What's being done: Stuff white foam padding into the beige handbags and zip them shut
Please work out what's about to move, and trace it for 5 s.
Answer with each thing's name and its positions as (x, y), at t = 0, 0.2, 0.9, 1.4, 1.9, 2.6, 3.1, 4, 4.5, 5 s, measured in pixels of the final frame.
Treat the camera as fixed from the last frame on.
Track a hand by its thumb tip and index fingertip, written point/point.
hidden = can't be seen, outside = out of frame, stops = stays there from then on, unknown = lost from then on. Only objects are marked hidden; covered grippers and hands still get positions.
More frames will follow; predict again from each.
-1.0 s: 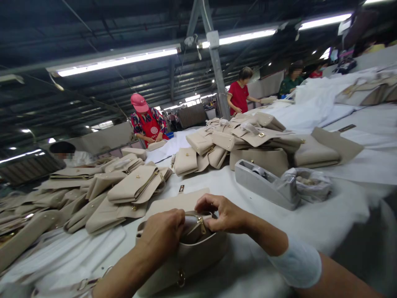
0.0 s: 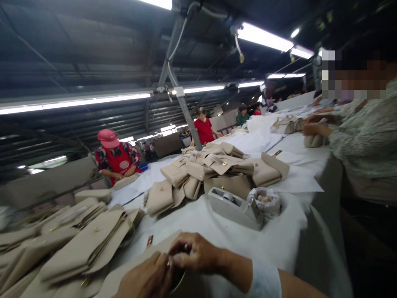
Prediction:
beige handbag with gold clasp: (152, 273) outside outside outside outside outside outside outside outside outside
left hand: (169, 263)/(168, 273) (174, 263)/(172, 270) (160, 274)/(156, 288) (153, 292)/outside outside/(154, 296) outside (165, 281)/(170, 283) (178, 267)/(175, 271) (173, 272)/(168, 280) (172, 276)/(177, 273)
right hand: (177, 266)/(171, 256) (182, 273)/(172, 266) (183, 278)/(185, 273) (185, 281)/(184, 279) (173, 293)/(168, 280) (171, 265)/(175, 271) (174, 262)/(174, 263) (187, 273)/(182, 270) (185, 281)/(186, 280) (185, 278)/(183, 276)

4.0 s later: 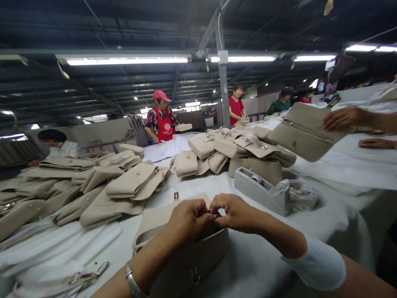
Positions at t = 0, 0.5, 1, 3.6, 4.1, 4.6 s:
beige handbag with gold clasp: (183, 248) (184, 254) (183, 263) (204, 154) hidden hidden
beige handbag with gold clasp: (133, 181) (133, 181) (133, 181) (133, 181) (133, 181) (140, 162)
right hand: (216, 222)/(212, 219) (215, 227)/(216, 226) (214, 225)/(213, 223) (217, 132)/(216, 126) (150, 179)/(157, 182) (150, 149)/(153, 149)

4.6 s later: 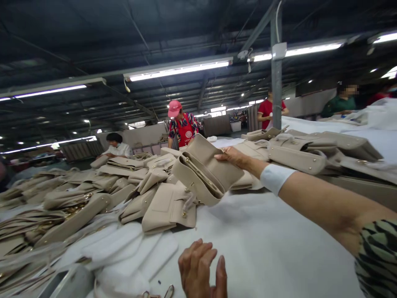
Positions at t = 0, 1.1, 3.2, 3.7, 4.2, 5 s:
beige handbag with gold clasp: (205, 171) outside outside outside outside hidden
left hand: (215, 259)/(217, 255) outside/(238, 293) outside outside/(175, 284) outside unknown
right hand: (215, 158)/(215, 157) (260, 239)/(269, 232) outside (306, 287)/(296, 289) unknown

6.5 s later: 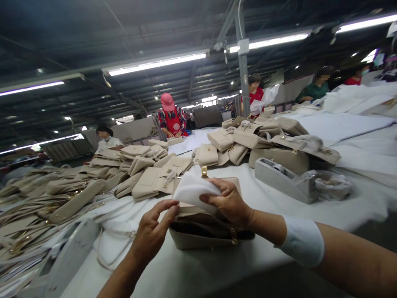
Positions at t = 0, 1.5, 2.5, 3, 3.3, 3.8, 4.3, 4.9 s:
beige handbag with gold clasp: (211, 219) (202, 219) (196, 219) (196, 217) (200, 224) (201, 226) (203, 228) (201, 240)
white foam padding sheet: (197, 193) (187, 205) (192, 218) (194, 224) hidden hidden hidden (205, 231)
left hand: (177, 210)/(181, 205) (180, 228)/(191, 218) (186, 230)/(190, 234) (196, 232)/(199, 235) (199, 238)/(203, 240) (212, 232)/(206, 240) (208, 232)/(209, 234) (197, 238)/(199, 241)
right hand: (200, 199)/(198, 187) (206, 204)/(202, 195) (193, 225)/(200, 218) (207, 217)/(205, 210) (203, 218)/(205, 214) (208, 210)/(207, 204) (201, 217)/(199, 203) (215, 213)/(217, 214)

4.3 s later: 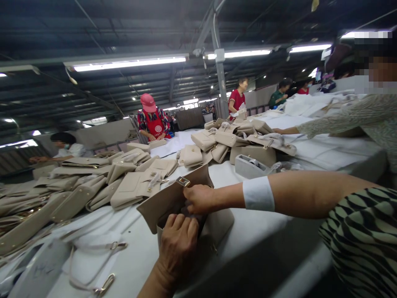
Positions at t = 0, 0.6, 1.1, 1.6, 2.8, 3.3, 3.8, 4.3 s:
beige handbag with gold clasp: (191, 219) (191, 230) (192, 234) (191, 231) hidden (194, 227) (198, 227) (201, 229)
white foam padding sheet: hidden (196, 218) (184, 229) hidden hidden (202, 212) hidden hidden
left hand: (195, 224)/(197, 226) (186, 231)/(187, 234) (172, 233)/(176, 234) (163, 232)/(152, 214) (166, 237)/(149, 228) (193, 219)/(187, 227) (208, 207)/(204, 216) (208, 221)/(210, 218)
right hand: (188, 212)/(186, 199) (201, 206)/(203, 207) (195, 227)/(204, 225) (188, 230)/(190, 234) unknown

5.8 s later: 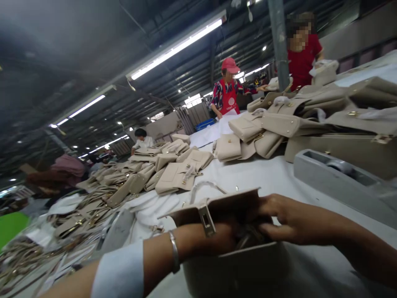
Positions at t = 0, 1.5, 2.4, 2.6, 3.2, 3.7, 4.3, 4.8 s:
beige handbag with gold clasp: (233, 252) (227, 239) (225, 248) (229, 250) (227, 249) (223, 250) (207, 269) (197, 287)
right hand: (260, 229)/(246, 230) (267, 234)/(255, 226) (258, 222)/(262, 220) (255, 217)/(263, 219) (254, 209)/(249, 211) (247, 223)/(253, 223) (240, 260)/(246, 258) (204, 283)/(219, 262)

